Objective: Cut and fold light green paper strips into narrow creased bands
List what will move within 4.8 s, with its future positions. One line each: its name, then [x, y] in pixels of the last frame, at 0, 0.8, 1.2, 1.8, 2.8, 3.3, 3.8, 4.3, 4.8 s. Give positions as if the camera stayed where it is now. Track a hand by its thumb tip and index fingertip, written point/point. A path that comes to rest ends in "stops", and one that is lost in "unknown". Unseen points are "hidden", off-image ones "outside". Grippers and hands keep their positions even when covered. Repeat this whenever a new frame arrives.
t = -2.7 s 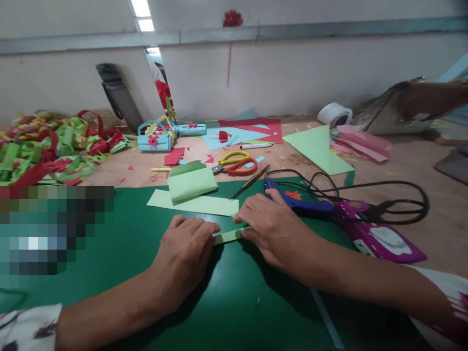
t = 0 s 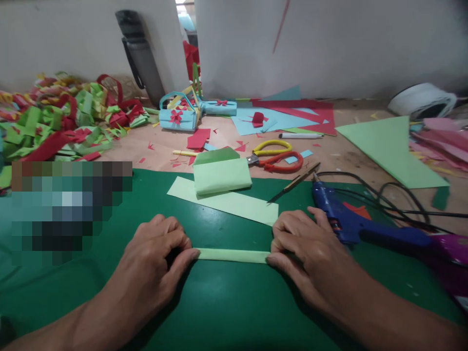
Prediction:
light green paper strip: [233, 255] [231, 254] [233, 255] [230, 253] [234, 254] [241, 256] [264, 269] [264, 262] [261, 217]
left hand: [195, 246]/[185, 261] [192, 244]/[186, 262] [193, 244]/[186, 261] [191, 242]/[203, 237] [182, 263]/[219, 259] [198, 275]/[220, 262] [235, 276]/[236, 270] [239, 260]/[240, 260] [240, 211]/[240, 221]
right hand: [270, 245]/[280, 262] [271, 247]/[279, 260] [270, 247]/[279, 260] [271, 249]/[276, 257] [271, 250]/[275, 254] [271, 251]/[274, 251] [299, 275]/[286, 266] [294, 281]/[296, 287] [294, 233]/[291, 243]

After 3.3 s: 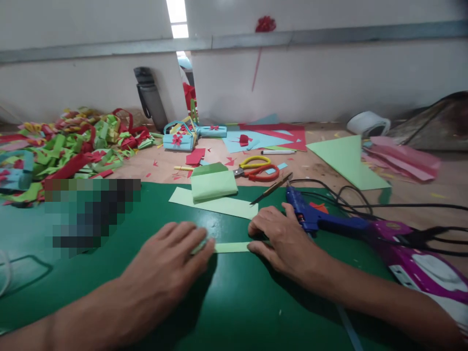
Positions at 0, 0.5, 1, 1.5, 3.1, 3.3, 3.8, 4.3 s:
light green paper strip: [230, 247] [249, 258] [247, 251] [244, 214] [245, 203] [241, 198] [235, 182] [226, 175]
left hand: [195, 257]/[212, 249] [225, 264]/[226, 260] [228, 250]/[230, 251] [226, 207]/[227, 216] [220, 200]/[228, 210] [207, 189]/[213, 201] [192, 179]/[192, 191] [188, 175]/[192, 180]
right hand: [253, 241]/[256, 241] [274, 257]/[266, 253] [267, 258]/[270, 264] [268, 224]/[266, 232] [282, 208]/[275, 222] [293, 205]/[280, 215] [300, 199]/[280, 196] [262, 216]/[261, 219]

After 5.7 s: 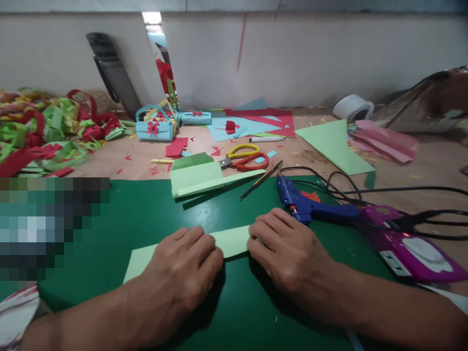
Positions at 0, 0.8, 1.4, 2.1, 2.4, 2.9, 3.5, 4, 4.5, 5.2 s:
light green paper strip: [223, 244] [219, 238] [218, 236] [217, 236] [220, 235] [219, 229] stops
left hand: [214, 260]/[221, 263] [193, 248]/[191, 268] [190, 245]/[196, 260] [189, 241]/[193, 257] [202, 243]/[196, 262] [201, 232]/[195, 253] [201, 234]/[194, 250] [197, 235]/[191, 251] [196, 236]/[192, 253] [199, 233]/[193, 251]
right hand: [255, 243]/[259, 258] [251, 240]/[262, 256] [252, 241]/[260, 253] [259, 236]/[262, 251] [252, 236]/[260, 250] [252, 231]/[259, 243] [253, 229]/[259, 242] [253, 229]/[259, 242] [255, 230]/[258, 241] [254, 230]/[261, 245]

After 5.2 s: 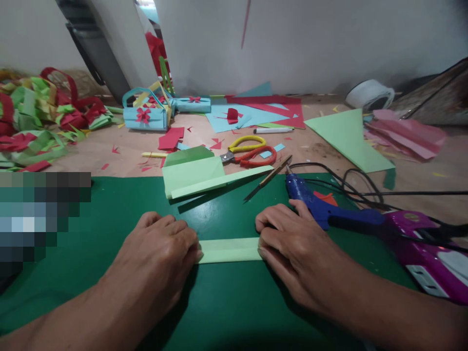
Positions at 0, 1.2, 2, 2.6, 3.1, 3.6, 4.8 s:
light green paper strip: [221, 251] [212, 249] [213, 251] [244, 263] [217, 263] [207, 264] [204, 264]
left hand: [196, 243]/[189, 263] [195, 275]/[224, 262] [192, 262]/[220, 264] [218, 257]/[234, 251] [195, 264]/[184, 289] [171, 263]/[163, 285] [162, 270]/[151, 296]
right hand: [261, 240]/[269, 257] [252, 265]/[226, 256] [309, 273]/[281, 258] [261, 253]/[258, 267] [251, 260]/[254, 274] [244, 254]/[253, 272] [244, 255]/[249, 271]

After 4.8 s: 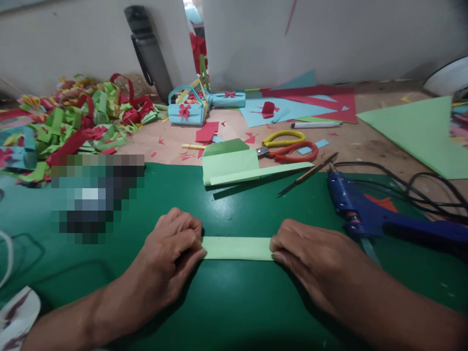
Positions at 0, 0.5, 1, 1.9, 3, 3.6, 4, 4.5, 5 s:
light green paper strip: [238, 248] [238, 248] [244, 249] [264, 251] [274, 250] [272, 250] [259, 247] [260, 242] [257, 242]
left hand: [202, 245]/[193, 263] [201, 244]/[195, 262] [203, 246]/[214, 248] [197, 261]/[257, 254] [277, 297]/[268, 277] [264, 269]/[262, 262] [239, 255]/[244, 263] [237, 234]/[229, 251] [233, 228]/[221, 246]
right hand: [277, 247]/[281, 264] [278, 248]/[281, 264] [291, 256]/[289, 274] [309, 283]/[273, 266] [324, 273]/[307, 269] [305, 271]/[292, 261] [325, 255]/[314, 271] [316, 243]/[320, 266] [306, 237]/[312, 258]

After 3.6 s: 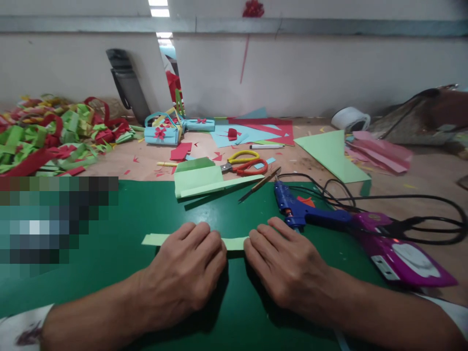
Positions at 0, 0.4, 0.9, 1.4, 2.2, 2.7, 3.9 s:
light green paper strip: [230, 244] [221, 244] [222, 239] [220, 240] [221, 240] [215, 240] [212, 241]
left hand: [221, 257]/[223, 256] [203, 251]/[209, 260] [202, 234]/[195, 250] [200, 231]/[190, 249] [199, 234]/[188, 248] [195, 232]/[189, 249] [196, 249]/[218, 249]
right hand: [253, 255]/[247, 252] [267, 241]/[262, 257] [263, 234]/[266, 252] [256, 230]/[262, 247] [259, 234]/[265, 247] [255, 229]/[238, 226] [288, 248]/[270, 242]

